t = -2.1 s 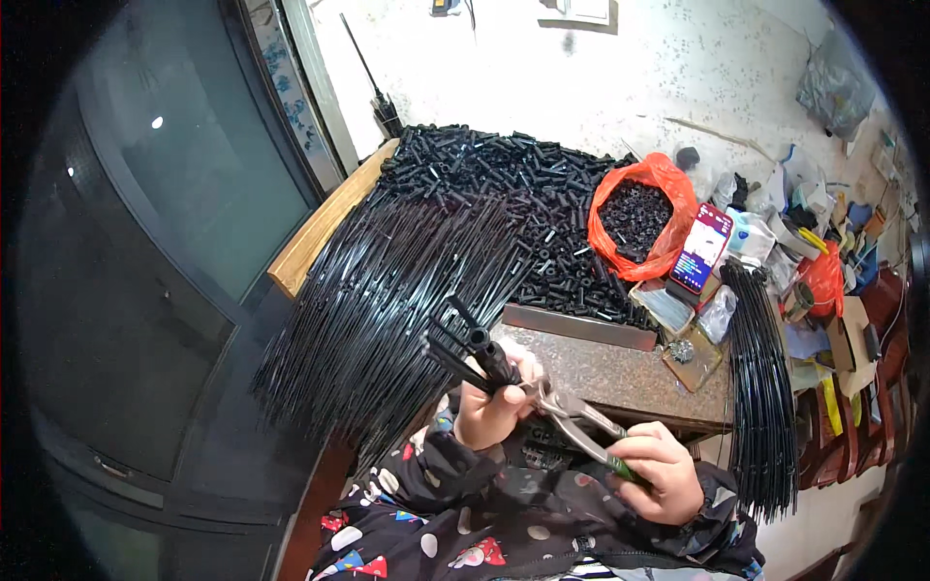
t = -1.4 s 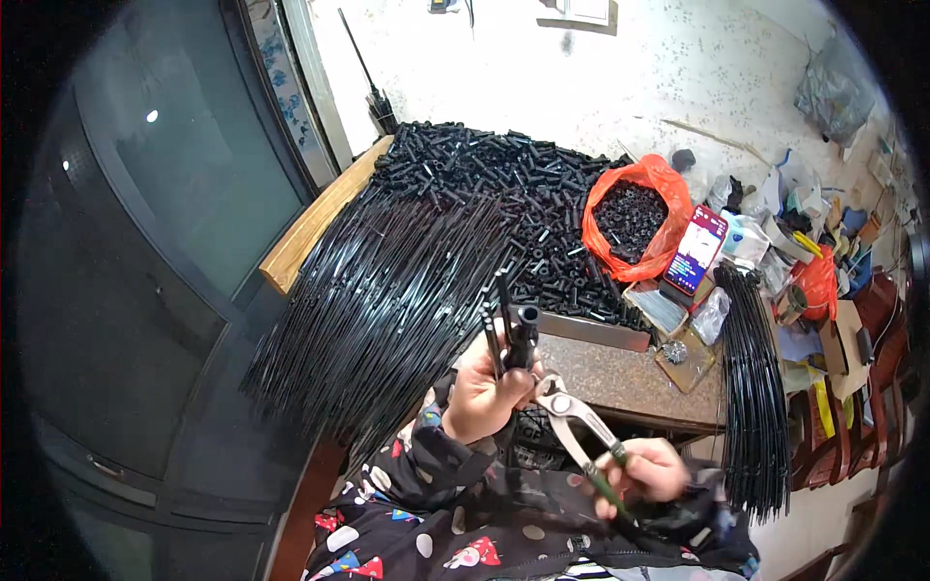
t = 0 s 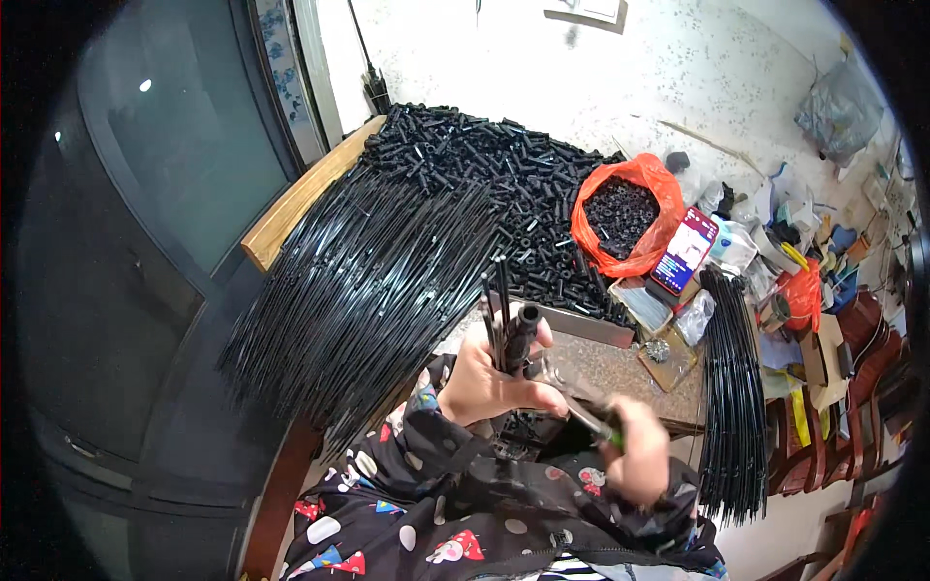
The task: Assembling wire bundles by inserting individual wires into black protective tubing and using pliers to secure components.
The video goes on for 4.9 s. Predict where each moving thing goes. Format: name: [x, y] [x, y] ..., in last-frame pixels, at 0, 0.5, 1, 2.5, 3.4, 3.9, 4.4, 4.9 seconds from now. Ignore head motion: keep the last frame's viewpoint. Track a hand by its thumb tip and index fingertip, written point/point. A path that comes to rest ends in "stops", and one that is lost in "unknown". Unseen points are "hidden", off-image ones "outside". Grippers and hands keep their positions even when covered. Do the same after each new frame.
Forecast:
green-handled pliers: [581, 411] [572, 435] [568, 412] [690, 358] [582, 442] [601, 437] [595, 432] [613, 377]
black rib assembly with tube: [514, 337] [524, 346] [503, 345] [578, 395] [523, 348] [539, 368] [525, 358] [507, 356]
left hand: [575, 422]/[556, 364] [585, 415]/[555, 388] [567, 404]/[551, 368] [617, 442]/[610, 381] [578, 431]/[577, 356] [586, 404]/[567, 387] [600, 409]/[576, 384] [560, 393]/[552, 369]
right hand: [618, 449]/[618, 421] [583, 500]/[559, 470] [563, 460]/[566, 448] [610, 425]/[628, 407] [590, 496]/[572, 467] [623, 487]/[608, 449] [603, 473]/[596, 429] [625, 433]/[635, 410]

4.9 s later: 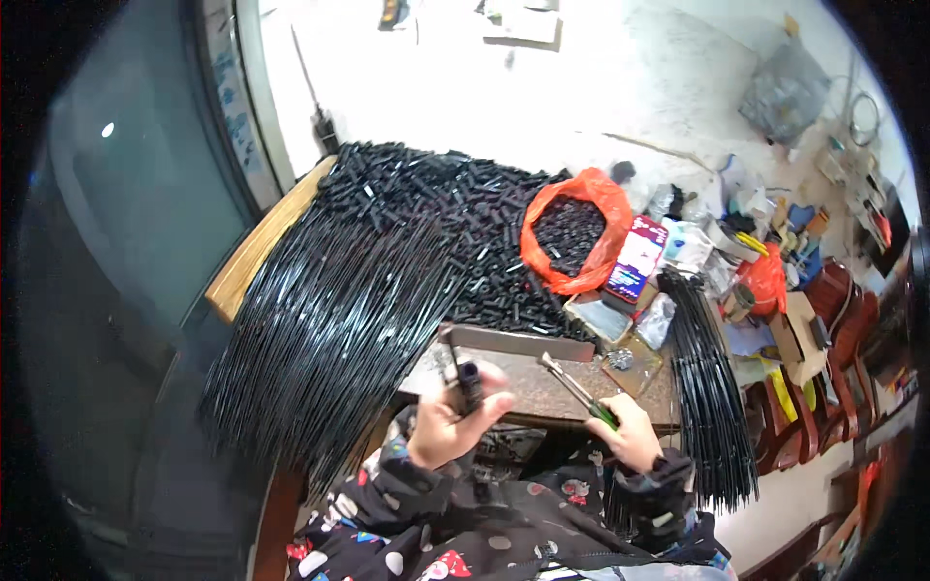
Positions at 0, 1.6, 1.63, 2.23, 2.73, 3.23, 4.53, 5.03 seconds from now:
green-handled pliers: [578, 392] [602, 382] stops
black rib assembly with tube: [466, 386] [575, 403] [576, 399] [589, 386] [591, 388] [553, 402] [569, 420] [562, 409]
small black round cap: hidden hidden hidden hidden hidden [563, 363] [591, 395] [564, 401]
left hand: [523, 416]/[513, 394] [572, 427]/[577, 402] [573, 430]/[575, 406] [564, 297]/[564, 291] [533, 262]/[538, 258] [559, 379]/[570, 362] [558, 419]/[556, 404] [568, 433]/[561, 412]
right hand: [598, 444]/[606, 421] [592, 422]/[587, 407] [589, 423]/[585, 407] [623, 381]/[619, 375] [627, 383]/[622, 378] [580, 406]/[576, 396] [593, 426]/[589, 405] [575, 431]/[578, 411]

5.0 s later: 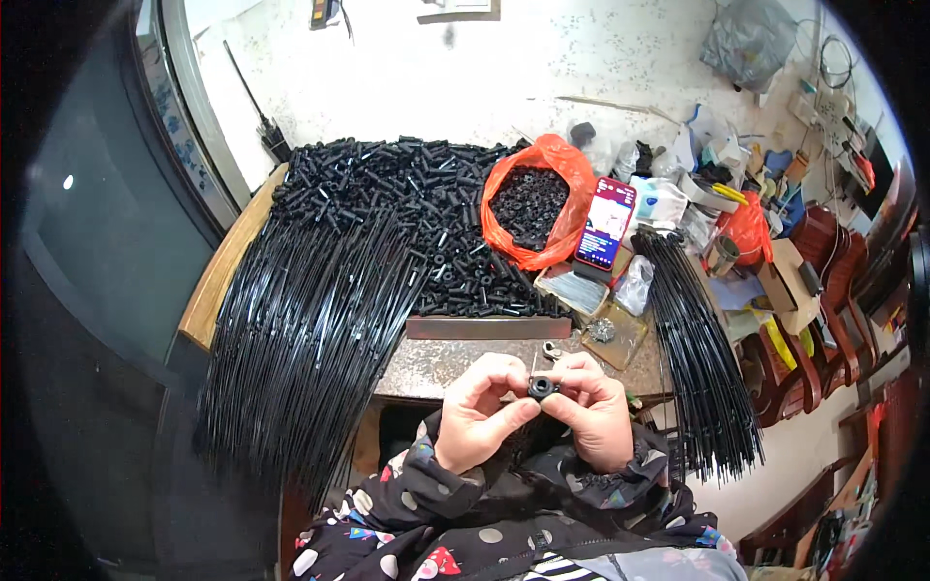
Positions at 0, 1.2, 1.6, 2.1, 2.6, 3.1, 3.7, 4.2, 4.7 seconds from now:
green-handled pliers: [561, 354] [561, 354] [561, 354] [560, 390] [533, 408] [518, 406] [545, 424] [535, 427] [534, 431]
black rib assembly with tube: [539, 395] [503, 419] [479, 427] [476, 386] [448, 390] [415, 381] [470, 383] [462, 390] [469, 389]
small black round cap: [541, 386] [502, 412] [474, 420] [476, 380] [445, 379] [414, 376] [467, 375] [459, 380] [467, 379]
left hand: [549, 420]/[538, 398] [519, 435]/[520, 414] [492, 449]/[503, 420] [475, 385]/[520, 370] [445, 369]/[482, 353] [456, 384]/[467, 362] [531, 434]/[517, 372] [530, 432]/[507, 382] [544, 428]/[520, 384]
right hand: [556, 416]/[556, 396] [545, 433]/[556, 421] [566, 442]/[570, 419] [579, 450]/[577, 441] [602, 463]/[599, 446] [558, 457]/[562, 417] [596, 474]/[588, 464] [592, 471]/[586, 468] [568, 468]/[563, 448]

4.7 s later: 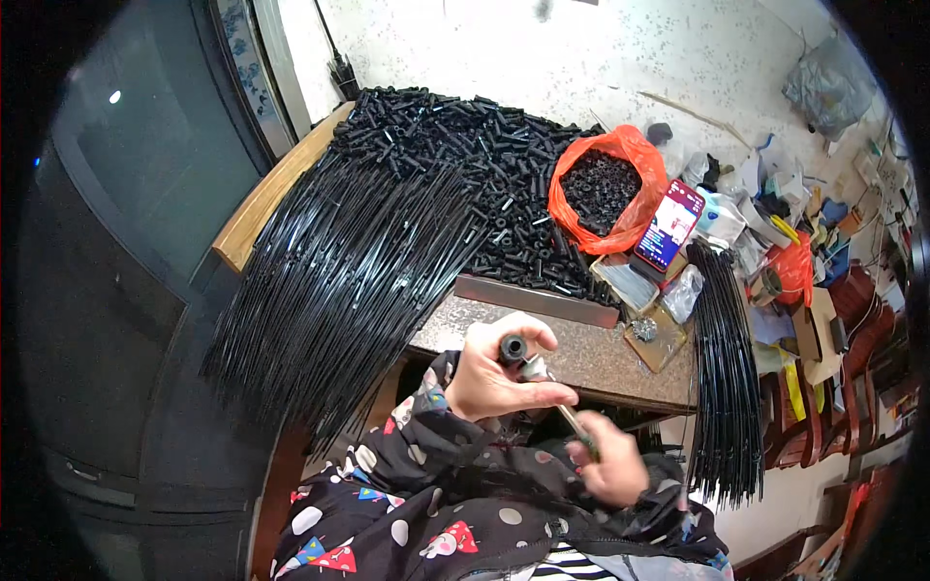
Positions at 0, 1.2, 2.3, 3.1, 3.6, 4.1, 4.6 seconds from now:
green-handled pliers: [570, 414] [627, 339] [609, 330] [677, 319] [665, 339] [649, 445] [569, 426]
black rib assembly with tube: [513, 357] [503, 365] [517, 380] [570, 377] [559, 389] [547, 393] [506, 358]
small black round cap: [513, 347] [504, 360] [518, 377] [570, 373] [559, 383] [546, 388] [504, 351]
left hand: [579, 413]/[566, 363] [557, 398]/[548, 357] [568, 412]/[563, 387] [617, 407]/[619, 348] [613, 421]/[602, 355] [594, 425]/[589, 359] [566, 408]/[564, 337]
right hand: [587, 459]/[588, 437] [652, 373]/[651, 356] [641, 362]/[642, 352] [613, 382]/[625, 377] [593, 408]/[609, 393] [565, 434]/[589, 410] [588, 477]/[576, 460]

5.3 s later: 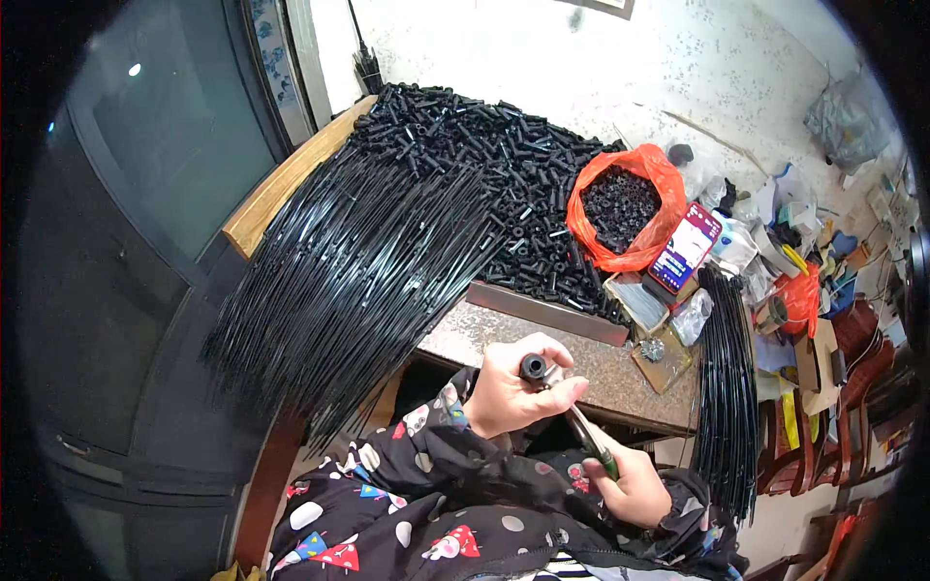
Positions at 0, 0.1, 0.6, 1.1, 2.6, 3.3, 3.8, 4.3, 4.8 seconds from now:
green-handled pliers: [584, 431] [585, 426] [585, 390] [563, 357] [572, 372] stops
black rib assembly with tube: [533, 373] [530, 370] [507, 360] [371, 327] hidden hidden hidden hidden hidden
small black round cap: [533, 366] [530, 365] [517, 356] [450, 349] hidden hidden hidden hidden hidden
bundle of assembled black ribs: [727, 392] [727, 392] [727, 392] [727, 392] [712, 398] [850, 311] [894, 347] [844, 526] [702, 525]
left hand: [590, 400]/[579, 377] [600, 400]/[586, 374] [561, 371]/[565, 345] [477, 382]/[483, 321] [700, 465]/[684, 425] [785, 402]/[803, 330] unknown
right hand: [602, 480]/[591, 440] [595, 482]/[585, 441] [589, 448]/[590, 408] [558, 401]/[579, 380] [712, 452]/[708, 437] [798, 399]/[820, 356] unknown

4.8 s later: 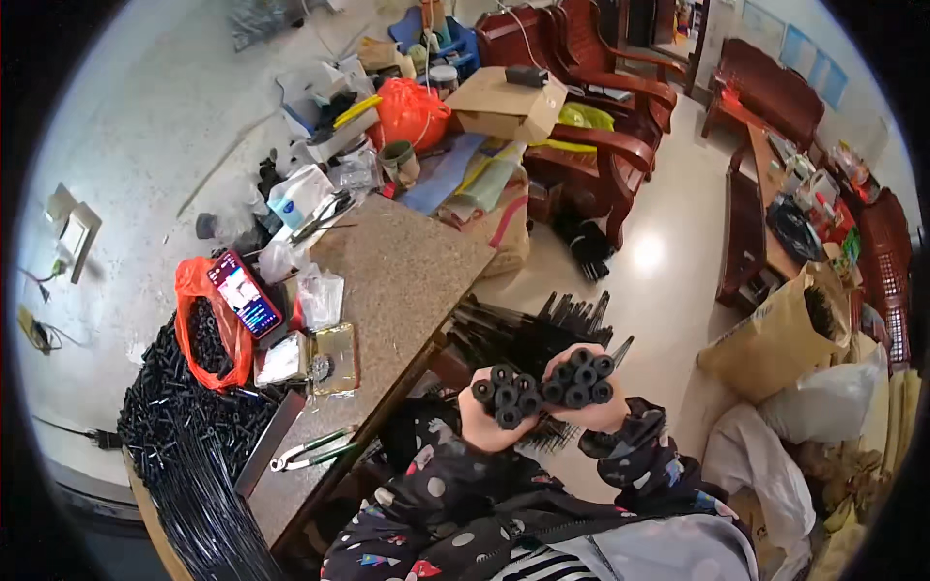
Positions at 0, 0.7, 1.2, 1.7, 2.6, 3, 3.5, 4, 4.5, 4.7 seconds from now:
black rib assembly with tube: hidden hidden hidden [474, 418] [394, 457] [245, 421] [246, 481] stops
small black round cap: hidden hidden hidden [496, 439] [472, 445] hidden hidden hidden hidden hidden
bundle of assembled black ribs: [542, 388] [473, 465] [476, 442] [531, 415] [464, 416] [464, 416] hidden hidden hidden hidden
left hand: [539, 419]/[524, 394] [503, 468]/[482, 440] [512, 459]/[497, 425] [527, 449]/[523, 417] [509, 438]/[506, 426] [429, 443]/[415, 406] [377, 535]/[379, 519] outside outside outside
right hand: [559, 421]/[573, 373] [525, 398]/[528, 368] [531, 437]/[481, 376] [522, 447]/[523, 403] [549, 372]/[546, 343] [526, 401]/[516, 376] [467, 233]/[456, 216] [437, 256]/[421, 237] [378, 380]/[359, 371] [365, 419]/[342, 415]

